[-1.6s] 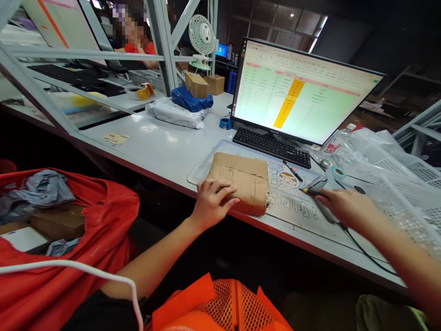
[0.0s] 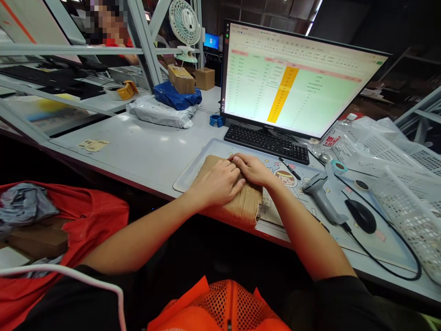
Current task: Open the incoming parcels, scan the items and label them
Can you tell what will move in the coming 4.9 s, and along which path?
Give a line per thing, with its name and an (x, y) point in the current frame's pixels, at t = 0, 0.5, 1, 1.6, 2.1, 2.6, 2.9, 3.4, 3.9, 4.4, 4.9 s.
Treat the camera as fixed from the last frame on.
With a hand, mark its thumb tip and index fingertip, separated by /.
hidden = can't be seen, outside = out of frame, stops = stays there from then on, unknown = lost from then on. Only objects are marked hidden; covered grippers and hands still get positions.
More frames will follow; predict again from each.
brown cardboard parcel: (231, 191) (228, 192) (229, 190) (227, 190) (228, 190) (230, 183) stops
left hand: (245, 179)/(237, 178) (244, 186)/(235, 180) (241, 177)/(236, 182) (246, 187)/(236, 186) (244, 194)/(234, 184) (229, 187)/(230, 169) (223, 195)/(229, 173) (213, 182)/(226, 177) (227, 176)/(223, 173) (205, 166)/(203, 179) (162, 180)/(156, 171)
right hand: (234, 158)/(227, 162) (233, 158)/(227, 161) (234, 160)/(227, 162) (234, 161)/(227, 161) (234, 161)/(227, 161) (254, 190)/(245, 178) (246, 195)/(243, 181) (239, 193)/(242, 184) (236, 176)/(242, 181) (274, 169)/(271, 185) (266, 178)/(269, 179)

